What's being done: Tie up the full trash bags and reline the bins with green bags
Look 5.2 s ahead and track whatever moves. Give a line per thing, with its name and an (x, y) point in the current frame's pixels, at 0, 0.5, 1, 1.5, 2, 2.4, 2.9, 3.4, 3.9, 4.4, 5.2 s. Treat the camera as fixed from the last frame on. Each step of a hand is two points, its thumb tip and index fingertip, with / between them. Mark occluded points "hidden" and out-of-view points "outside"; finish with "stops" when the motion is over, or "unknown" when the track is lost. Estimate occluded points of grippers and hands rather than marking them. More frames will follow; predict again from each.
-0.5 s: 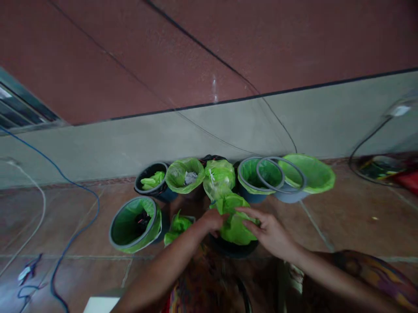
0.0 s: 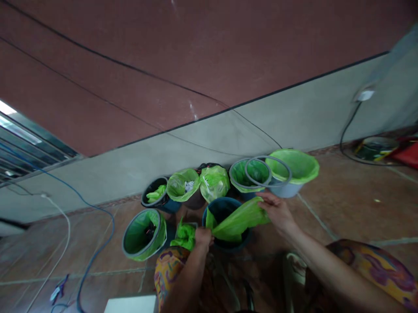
empty green bin liner: (238, 221) (233, 217) (235, 220) (236, 220) (227, 213) (236, 216) (228, 218) (234, 221) (232, 223) (240, 231) (240, 220)

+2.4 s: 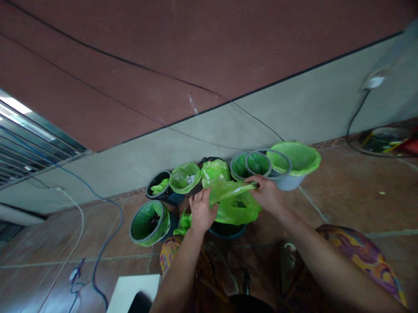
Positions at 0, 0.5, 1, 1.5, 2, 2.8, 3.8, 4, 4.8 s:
empty green bin liner: (232, 203) (224, 206) (229, 208) (228, 210) (234, 217) (235, 207) (232, 211) (225, 210) (229, 209)
left hand: (215, 206)/(210, 190) (179, 204)/(179, 201) (221, 208)/(216, 193) (193, 202)/(199, 190) (219, 213)/(209, 190) (188, 203)/(186, 193) (209, 200)/(210, 184) (189, 206)/(189, 193) (202, 189)/(205, 176)
right hand: (252, 189)/(244, 184) (264, 185)/(257, 178) (245, 193)/(238, 185) (262, 184)/(256, 179) (253, 185)/(247, 180) (270, 179)/(261, 170) (253, 191)/(241, 180) (262, 187)/(251, 176) (258, 186)/(248, 177)

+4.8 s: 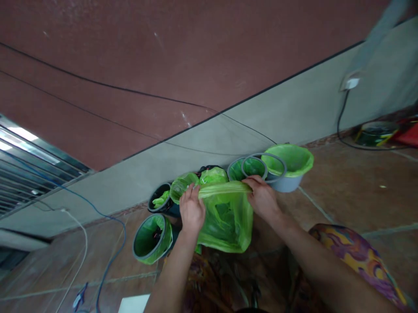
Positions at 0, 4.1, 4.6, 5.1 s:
empty green bin liner: (225, 217) (228, 219) (224, 228) (220, 235)
round blue plastic bin: (241, 230) (241, 230) (228, 224) (213, 232)
left hand: (198, 200)/(200, 186) (215, 212)/(217, 208) (206, 231)/(209, 226) (202, 234)/(205, 230)
right hand: (251, 192)/(240, 184) (226, 199)/(226, 197) unknown

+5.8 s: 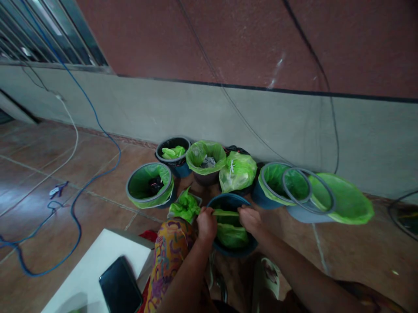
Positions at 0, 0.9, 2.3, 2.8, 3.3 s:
empty green bin liner: (231, 230) (233, 228) (239, 226) (237, 227) (236, 226)
left hand: (210, 216)/(215, 213) (227, 199)/(228, 201) (229, 195)/(229, 198) (226, 192)/(227, 196) (218, 192)/(221, 193)
right hand: (242, 215)/(239, 216) (236, 204)/(234, 202) unknown

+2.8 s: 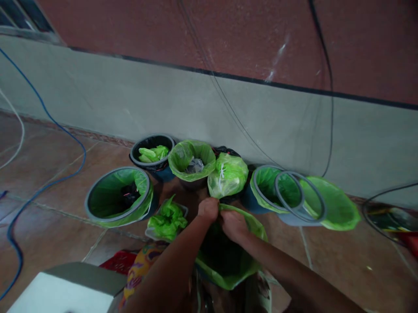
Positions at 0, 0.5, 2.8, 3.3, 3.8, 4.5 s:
empty green bin liner: (230, 248) (228, 246) hidden (224, 246) (226, 249) (237, 238)
left hand: (217, 204)/(218, 208) (207, 205)/(210, 204) unknown

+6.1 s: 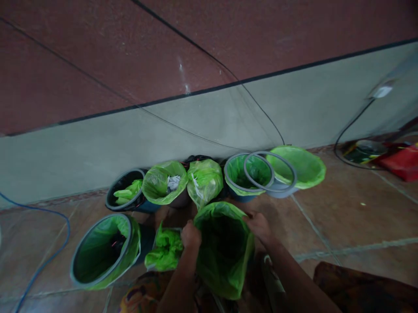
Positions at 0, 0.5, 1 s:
left hand: (194, 229)/(194, 226) (213, 207)/(209, 203) (204, 215)/(205, 212)
right hand: (243, 217)/(241, 217) (239, 208)/(236, 211) (242, 211)/(240, 216)

